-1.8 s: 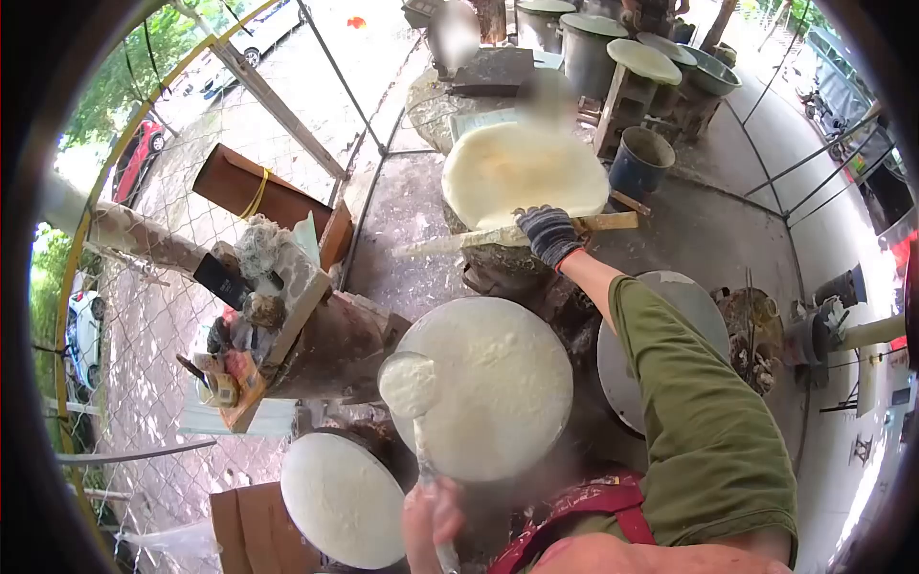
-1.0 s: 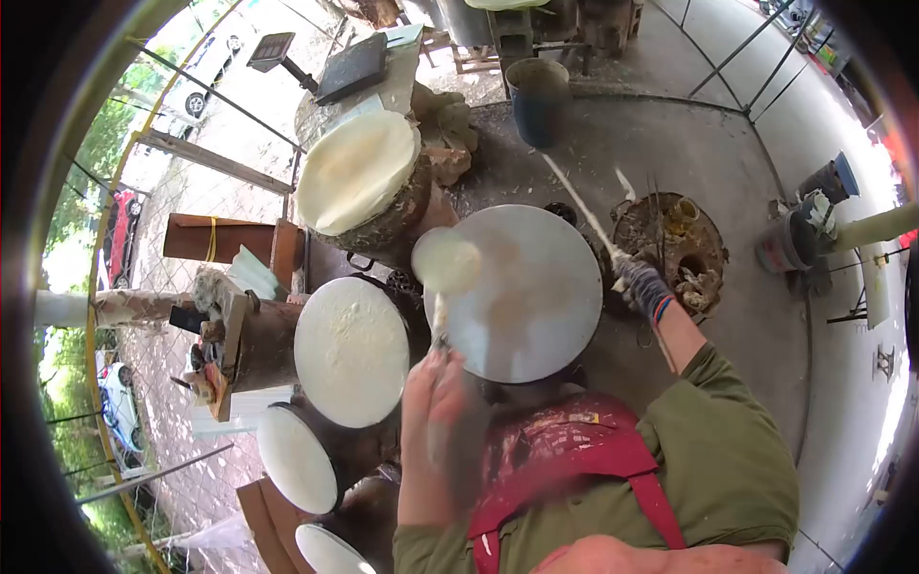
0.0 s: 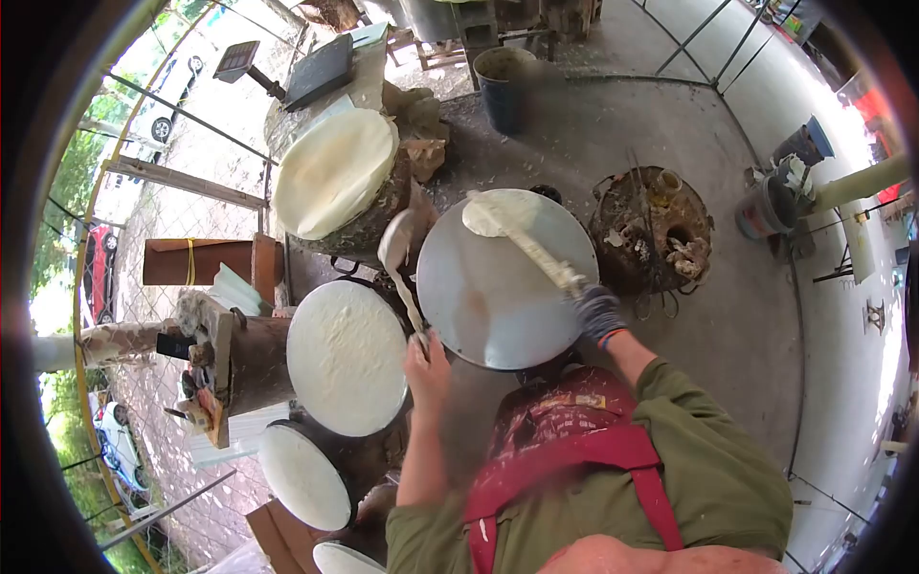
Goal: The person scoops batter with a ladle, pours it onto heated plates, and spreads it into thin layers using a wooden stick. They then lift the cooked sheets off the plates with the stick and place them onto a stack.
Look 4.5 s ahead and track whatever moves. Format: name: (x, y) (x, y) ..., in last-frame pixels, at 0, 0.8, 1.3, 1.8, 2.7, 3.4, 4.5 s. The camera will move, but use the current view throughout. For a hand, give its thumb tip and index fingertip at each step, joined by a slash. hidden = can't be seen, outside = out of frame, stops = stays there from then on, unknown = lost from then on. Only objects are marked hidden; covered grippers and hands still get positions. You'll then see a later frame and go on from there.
metal ladle: (409, 298) (412, 393) (448, 407) (465, 431) (511, 400) (445, 501) (532, 480)
long flat wooden stick: (538, 255) (541, 231) (518, 270) (528, 285) (572, 303) (562, 339) (608, 287)
left hand: (431, 338)/(433, 347) (449, 419)/(453, 421) (492, 429)/(496, 432) (505, 444)/(507, 448) (533, 442)/(526, 446) (481, 514)/(482, 510) (569, 483)/(572, 479)
right hand: (568, 291)/(573, 286) (573, 257)/(572, 262) (567, 271)/(566, 269) (575, 260)/(563, 258) (612, 287)/(598, 284) (565, 357)/(569, 357) (629, 293)/(621, 277)

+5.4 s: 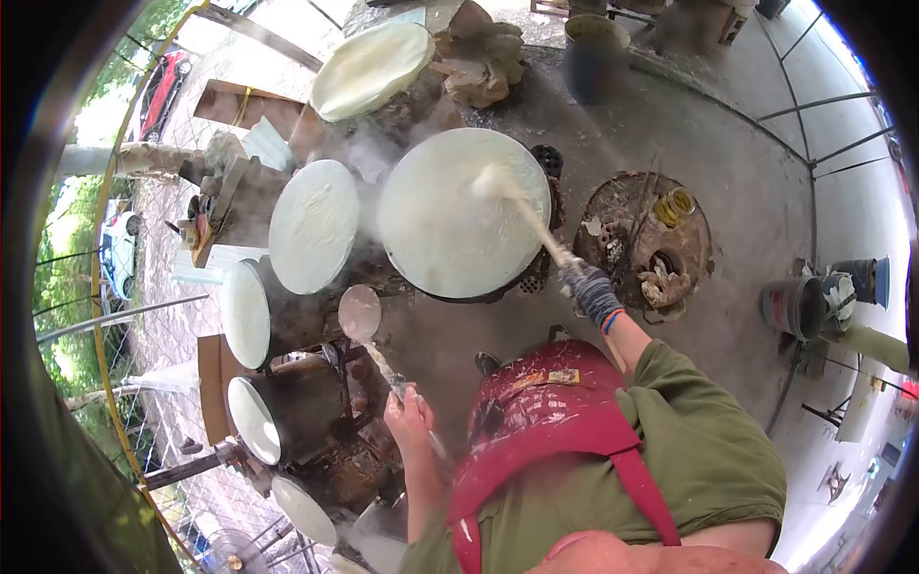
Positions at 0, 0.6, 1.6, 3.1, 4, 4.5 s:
metal ladle: (383, 367) (414, 234) (336, 378) (283, 526) (300, 538) outside
long flat wooden stick: (557, 251) (525, 253) (508, 271) (245, 428) (192, 495) (308, 547)
thin round cooked sheet: (254, 420) (254, 420) (254, 420) (251, 427) (206, 468) (291, 524)
left hand: (410, 391)/(415, 388) (425, 245)/(430, 252) (343, 402)/(356, 397) (285, 530)/(280, 523) (303, 539)/(298, 534) outside
right hand: (564, 271)/(562, 269) (552, 285)/(553, 273) (535, 296)/(530, 297) (232, 415)/(234, 420) (183, 484)/(182, 485) (299, 543)/(299, 542)

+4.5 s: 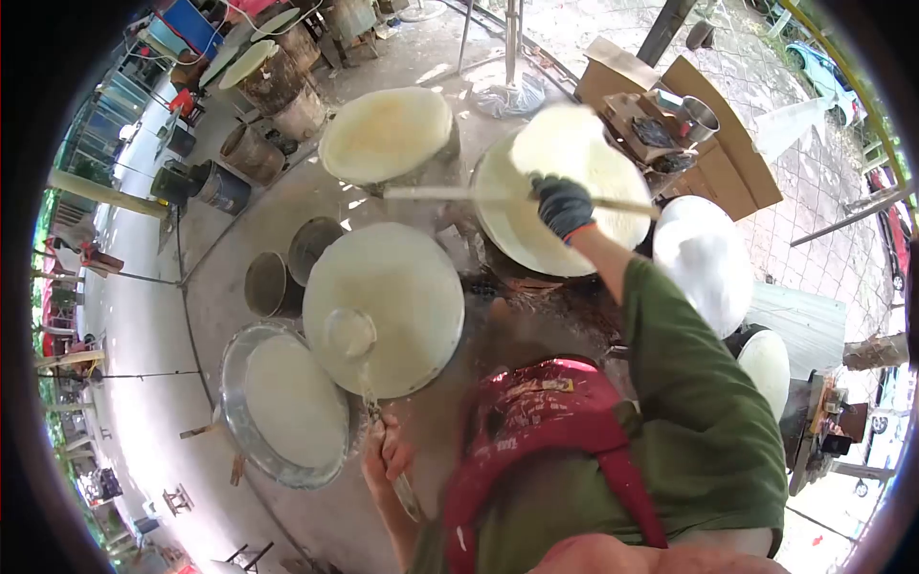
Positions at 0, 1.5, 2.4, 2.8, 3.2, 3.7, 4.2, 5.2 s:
metal ladle: (369, 395) (336, 366) (329, 378) (340, 368) (369, 292) (488, 237) (476, 212) (339, 337)
long flat wooden stick: (517, 195) (561, 58) (407, 48) (440, 97) (390, 160) (513, 286) (518, 265) (379, 384)
thin round cooked sheet: (560, 155) (605, 119) (358, 119) (382, 134) hidden hidden hidden hidden
thin round cooked sheet: (553, 212) (602, 124) (359, 122) (383, 135) stops
dark greasy rag: (650, 132) (650, 132) (650, 132) (650, 132) (650, 132) (650, 132) (649, 131) (512, 234)
left hand: (373, 424)/(390, 423) (340, 400)/(354, 398) (343, 401)/(357, 396) (358, 395)/(370, 387) (369, 330)/(383, 331) (470, 266)/(482, 278) (474, 240)/(495, 244) (334, 368)/(344, 361)
right hand: (538, 191)/(537, 182) (627, 86)/(619, 71) (404, 81)/(410, 75) (423, 102)/(438, 101) (445, 200)/(432, 184) (540, 281)/(522, 265) (660, 130)/(672, 130) (526, 261)/(514, 249)

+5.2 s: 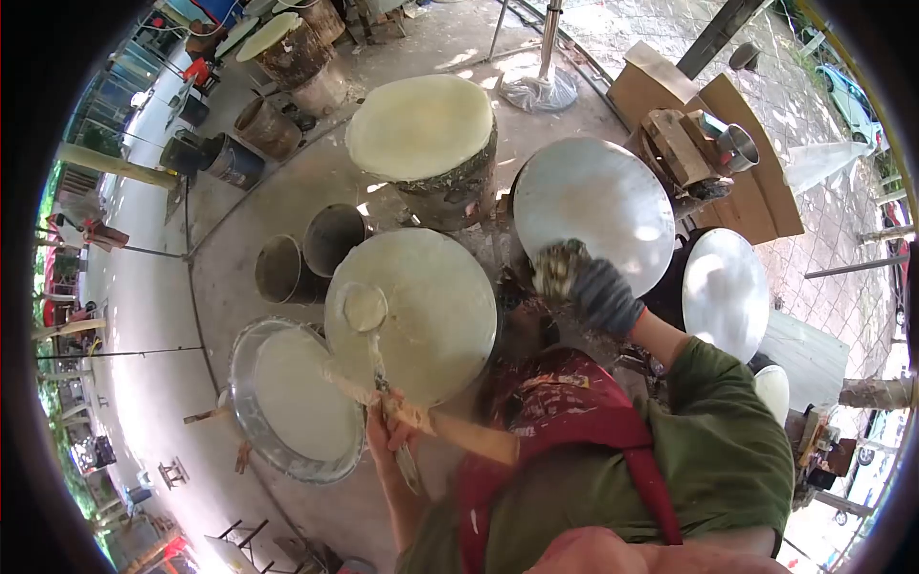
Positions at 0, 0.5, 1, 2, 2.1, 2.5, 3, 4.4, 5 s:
metal ladle: (378, 366) (391, 348) (414, 332) (651, 281) (649, 273) (638, 272) (642, 293) (628, 312) (710, 430)
long flat wooden stick: (419, 416) (441, 405) (443, 411) (661, 380) (657, 372) (605, 344) (592, 343) (593, 366) (683, 479)
thin round cooked sheet: (771, 390) (771, 390) (771, 390) (771, 390) (771, 390) (771, 390) (771, 390) (771, 390) (761, 428)
dark greasy rag: (560, 267) (542, 138) (666, 269) (730, 223) (758, 241) (751, 363) (685, 344) (710, 165) (710, 165)
left hand: (372, 398)/(383, 391) (392, 394)/(411, 382) (387, 364)/(419, 362) (637, 307)/(659, 314) (633, 297)/(659, 304) (613, 285)/(629, 302) (612, 298)/(624, 318) (597, 324)/(609, 334) (700, 449)/(700, 448)
right hand: (573, 297)/(561, 283) (546, 146)/(537, 139) (660, 278)/(662, 260) (733, 232)/(732, 219) (758, 246)/(754, 239) (742, 377)/(745, 373) (692, 370)/(695, 360) (733, 438)/(760, 433) (744, 453)/(747, 443)

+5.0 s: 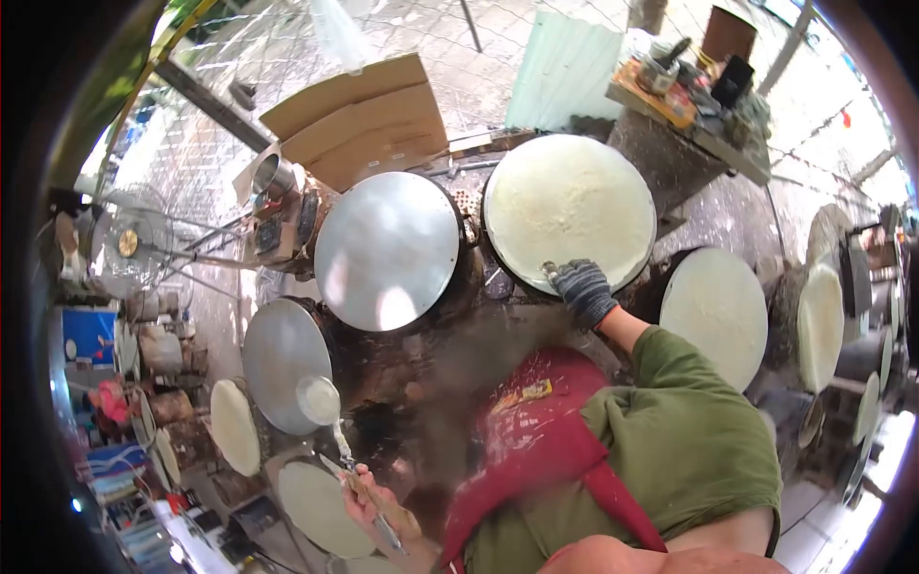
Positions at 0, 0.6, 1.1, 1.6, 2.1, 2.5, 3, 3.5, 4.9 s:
metal ladle: (345, 449) (365, 546) outside outside outside outside outside outside outside
long flat wooden stick: (373, 498) (414, 558) outside outside outside outside outside outside outside
thin round cooked sheet: (569, 214) (547, 119) (313, 427) (219, 494) (236, 432) stops
left hand: (338, 480)/(358, 466) (378, 563)/(382, 553) outside outside outside outside outside outside outside
right hand: (563, 279)/(553, 269) (582, 99)/(562, 92) (252, 444)/(238, 433) (173, 493)/(170, 490) (223, 404)/(223, 395) (226, 432)/(227, 418) (326, 485)/(317, 470) (336, 487)/(329, 466) outside

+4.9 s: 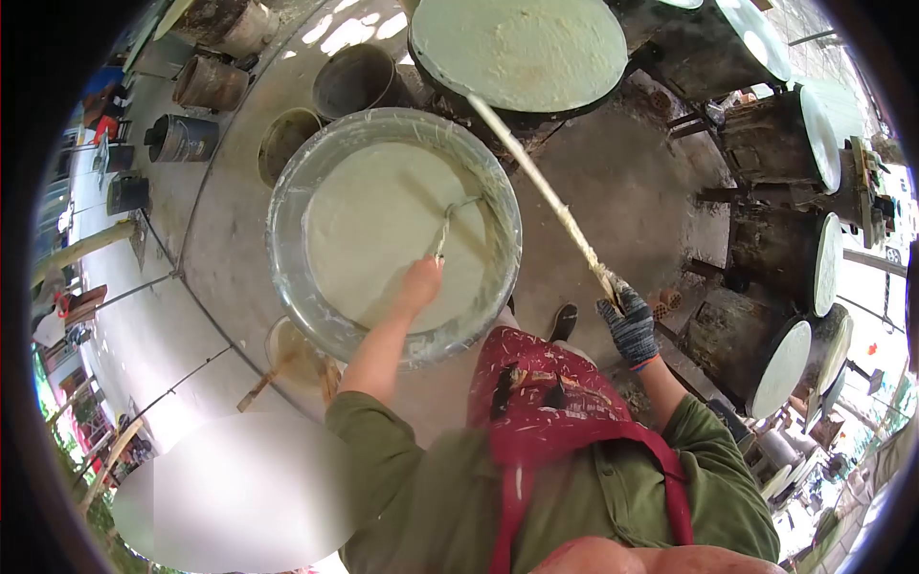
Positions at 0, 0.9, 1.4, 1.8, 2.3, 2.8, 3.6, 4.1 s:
metal ladle: (444, 232) (527, 562) (520, 369) (789, 206) (879, 213) (849, 159) (840, 84) (831, 78)
long flat wooden stick: (560, 212) (606, 430) (723, 282) (790, 274) (837, 274) (844, 185) (844, 178) (835, 157)
left hand: (442, 262)/(431, 268) (511, 564)/outside (536, 403)/(559, 398) (778, 208)/(781, 227) (876, 203)/(878, 217) (848, 163)/(844, 162) (839, 91)/(836, 93) (832, 91)/(830, 91)
right hand: (603, 304)/(610, 278) (671, 457)/(677, 437) (719, 367)/(730, 337) (765, 347)/(772, 336) (824, 300)/(823, 299) (836, 194)/(834, 199) (842, 185)/(837, 188) (837, 176)/(831, 177)

